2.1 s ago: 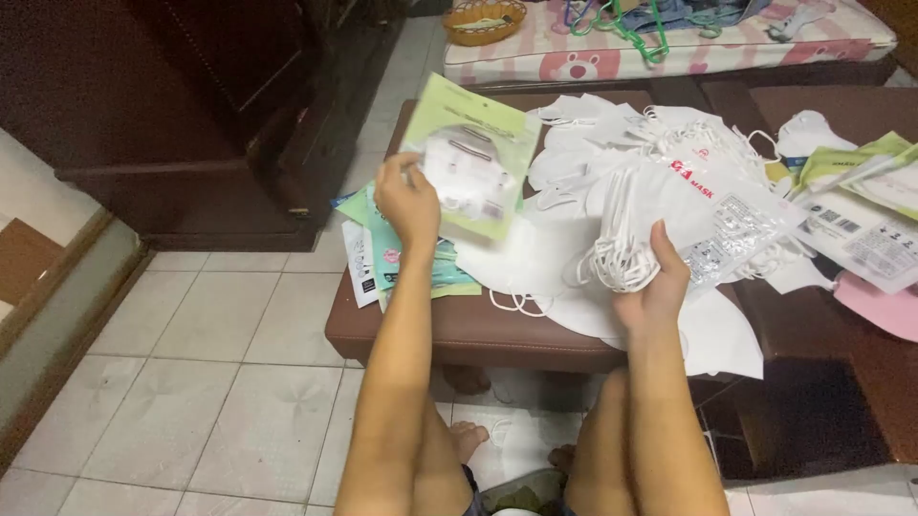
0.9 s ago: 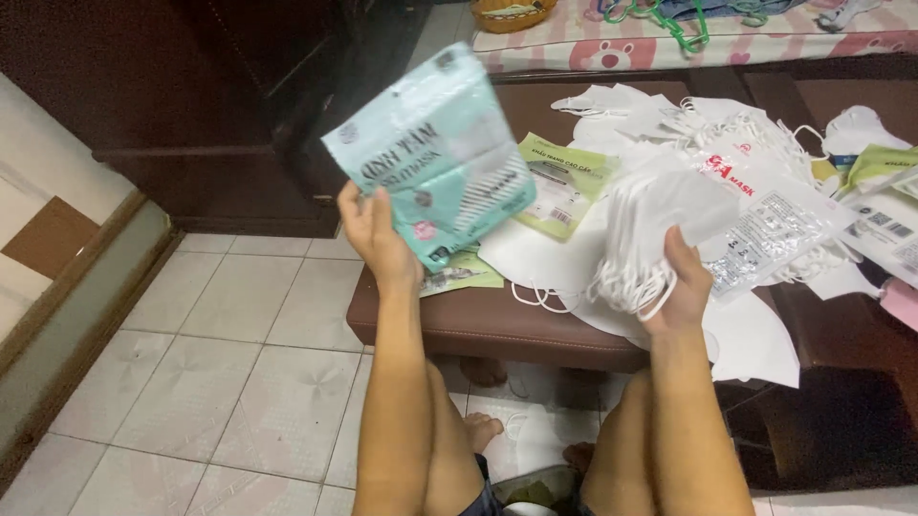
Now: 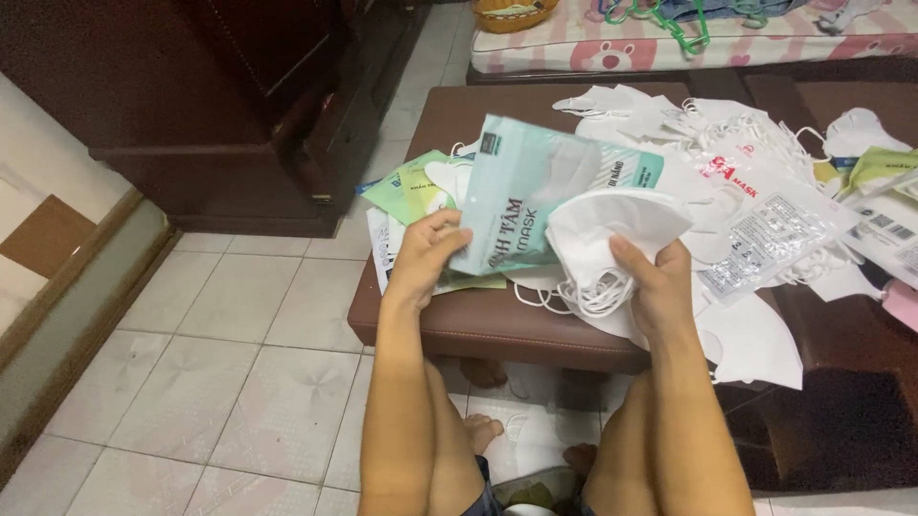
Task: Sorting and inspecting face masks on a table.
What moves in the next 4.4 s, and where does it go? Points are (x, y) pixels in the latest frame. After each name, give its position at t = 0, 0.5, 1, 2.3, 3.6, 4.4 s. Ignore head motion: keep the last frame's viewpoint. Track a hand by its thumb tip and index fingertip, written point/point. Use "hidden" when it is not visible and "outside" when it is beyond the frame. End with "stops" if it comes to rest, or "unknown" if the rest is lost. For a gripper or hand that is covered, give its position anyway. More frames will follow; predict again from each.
teal zip mask pouch: (552, 193) (532, 162) (515, 196) (519, 137) (516, 207) (518, 196)
thick stack of white masks: (610, 241) (627, 237) (572, 261) (552, 282) (575, 283) (570, 267)
left hand: (473, 231)/(478, 218) (502, 229)/(491, 225) (543, 239)/(540, 235) (507, 231)/(460, 205) (533, 241)/(527, 254) (529, 243)/(532, 243)
right hand: (608, 239)/(621, 212) (629, 237)/(639, 213) (574, 259)/(579, 229) (564, 285)/(559, 248) (581, 287)/(569, 236) (554, 267)/(562, 254)

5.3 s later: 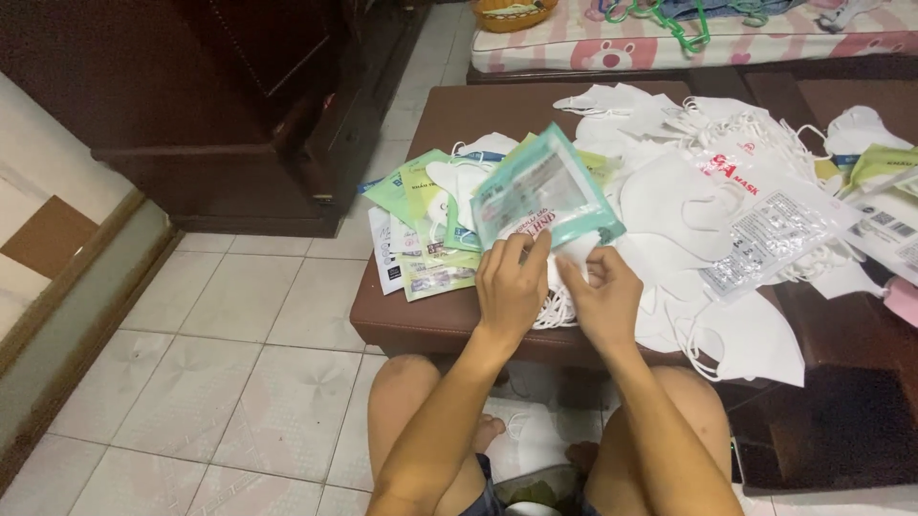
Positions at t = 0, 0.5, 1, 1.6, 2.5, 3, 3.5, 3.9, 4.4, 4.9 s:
teal zip mask pouch: (545, 193) (544, 185) (586, 178) (562, 231) (568, 228) (523, 200) (544, 245) (545, 227) (547, 238) (551, 246)
thick stack of white masks: (568, 269) (564, 236) (580, 200) (554, 235) (556, 230) (522, 207) (539, 256) (542, 241) (541, 252) (546, 258)
left hand: (536, 247)/(547, 236) (554, 259)/(567, 245) (572, 273)/(581, 261) (525, 217)/(500, 202) (532, 239)/(508, 213) (478, 237)/(452, 219) (492, 209)/(437, 160) (514, 194)/(509, 191) (510, 206)/(507, 209) (529, 225)/(520, 217)
right hand: (563, 260)/(576, 259) (573, 252)/(580, 232) (588, 242)/(603, 213) (573, 236)/(570, 222) (575, 243)/(589, 239) (577, 248)/(566, 235) (575, 238)/(589, 231) (595, 196)/(601, 184) (586, 211)/(587, 200) (576, 226)/(593, 205)

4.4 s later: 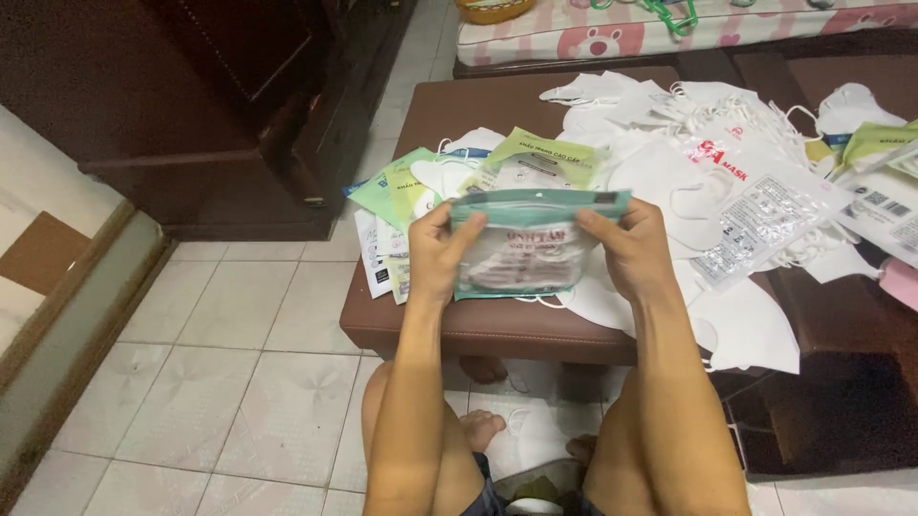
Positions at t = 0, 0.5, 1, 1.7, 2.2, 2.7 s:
teal zip mask pouch: (531, 244) (535, 252) (530, 265) (534, 275) (554, 268) (570, 265)
thick stack of white masks: (525, 258) (530, 265) (528, 279) (536, 290) (558, 282) (574, 278)
left hand: (490, 213)/(487, 216) (510, 231)/(500, 223) (507, 239)/(479, 183) (519, 253)/(528, 182) (556, 243)/(565, 167) (574, 241)/(590, 165)
right hand: (570, 214)/(571, 202) (560, 230)/(577, 207) (552, 234)/(576, 199) (550, 236)/(566, 213) (579, 224)/(584, 207) (598, 214)/(596, 225)

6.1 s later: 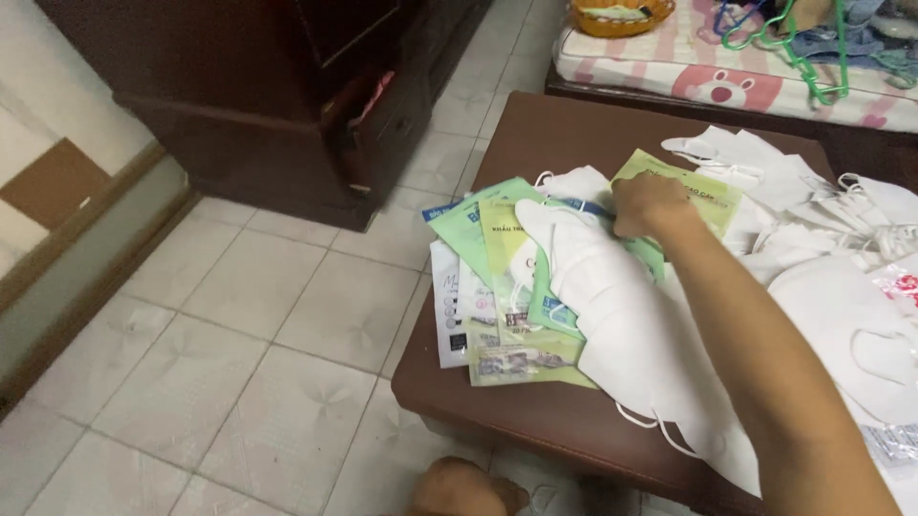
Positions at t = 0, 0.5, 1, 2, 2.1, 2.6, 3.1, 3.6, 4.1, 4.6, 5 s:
yellow-green mask packet: (688, 201) (659, 172) stops
white folded face mask: (602, 275) (602, 275) (647, 286) (756, 228) (769, 212) (704, 270) (799, 258) outside outside stops
white folded face mask: hidden hidden hidden (683, 280) (683, 280) (683, 280) (683, 280) (701, 272) (745, 255) (654, 140) (682, 155)
white folded face mask: (645, 351) (645, 351) (645, 351) (645, 351) (645, 351) (645, 351) (645, 351) (645, 351) (645, 351) (645, 351) (659, 365)
right hand: (626, 227)/(620, 198) (618, 192)/(617, 194) (683, 314)/(696, 302) (841, 241)/(829, 228) (818, 249)/(821, 224) (762, 282)/(750, 254) (877, 219)/(869, 201) (905, 243)/outside (785, 278)/(782, 252) (713, 325)/(717, 296) (674, 349)/(675, 330)

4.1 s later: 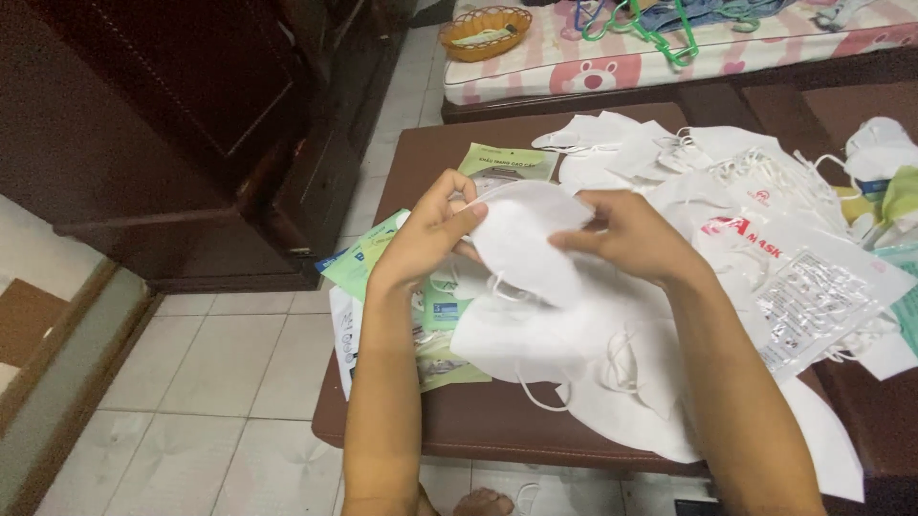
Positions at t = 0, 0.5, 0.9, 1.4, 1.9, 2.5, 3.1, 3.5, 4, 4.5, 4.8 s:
white folded face mask: (528, 236) (430, 164) (448, 172) (518, 191) (520, 190) (514, 204) (422, 162) (421, 161) (437, 164) (492, 174) (488, 181)
white folded face mask: (514, 341) (514, 341) (515, 346) (546, 252) (550, 234) (532, 225) (424, 167) (422, 166) (438, 169) (495, 179) (491, 186)
white folded face mask: hidden hidden hidden (569, 335) (569, 335) (569, 335) (572, 305) (563, 277) (596, 244) (543, 232) (532, 220)
left hand: (487, 206)/(480, 200) (402, 171)/(408, 162) (399, 168)/(414, 158) (498, 198)/(527, 191) (515, 213)/(535, 203) (515, 207)/(523, 208) (400, 155)/(401, 165) (393, 151)/(396, 157) (406, 164)/(407, 152) (495, 197)/(499, 188) (513, 213)/(501, 207)
right hand: (558, 247)/(556, 226) (531, 300)/(537, 274) (520, 328)/(518, 311) (550, 239)/(555, 220) (559, 214)/(569, 216) (549, 241)/(569, 232) (572, 295)/(575, 251) (586, 260)/(565, 208) (626, 248)/(628, 234) (571, 227)/(582, 206) (560, 208)/(576, 194)

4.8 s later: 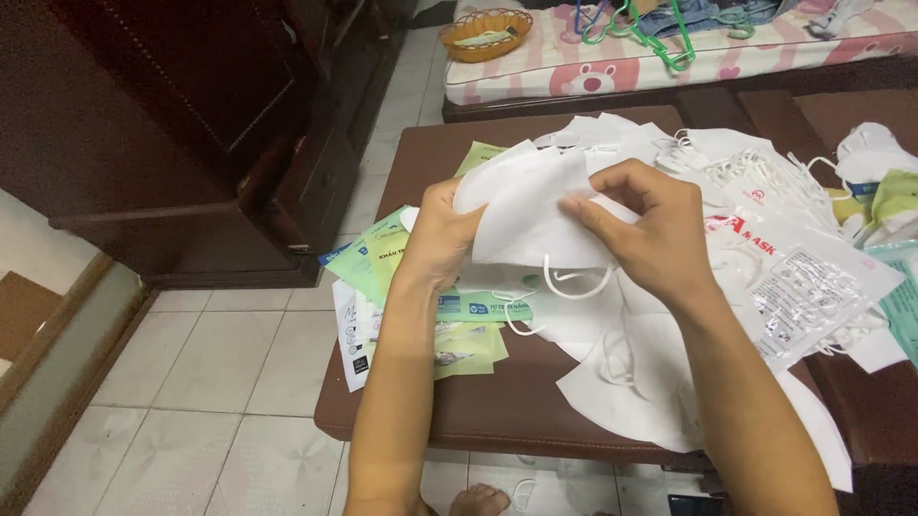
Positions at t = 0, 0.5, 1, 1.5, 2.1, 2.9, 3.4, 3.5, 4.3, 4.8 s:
white folded face mask: (495, 175) (513, 177) (522, 204) (525, 220) (360, 129) (390, 135) (444, 160) (460, 165) (506, 177) (504, 166)
white folded face mask: (499, 179) (518, 182) (525, 206) (528, 223) (363, 132) (394, 138) (447, 163) (463, 168) (509, 180) (507, 169)
white folded face mask: (538, 212) (537, 203) (536, 208) (528, 220) (362, 132) (393, 140) (446, 163) (462, 169) (512, 181) (512, 172)
white folded face mask: (485, 252) (485, 252) (485, 252) (485, 252) (485, 252) (506, 246) (563, 248) (560, 257) (524, 234) (531, 208)
left hand: (520, 206)/(508, 200) (534, 204)/(532, 179) (531, 208)/(536, 209) (503, 211)/(499, 211) (329, 133)/(326, 128) (360, 133)/(365, 150) (414, 163)/(414, 153) (433, 169)/(430, 156) (531, 209)/(514, 190) (490, 170)/(492, 217)
right hand: (565, 201)/(581, 187) (562, 200)/(584, 187) (536, 227)/(552, 149) (550, 215)/(575, 208) (462, 286)/(447, 268) (515, 225)/(521, 217) (642, 212)/(623, 224) (603, 242)/(614, 223) (535, 194)/(553, 180) (570, 169)/(594, 157)

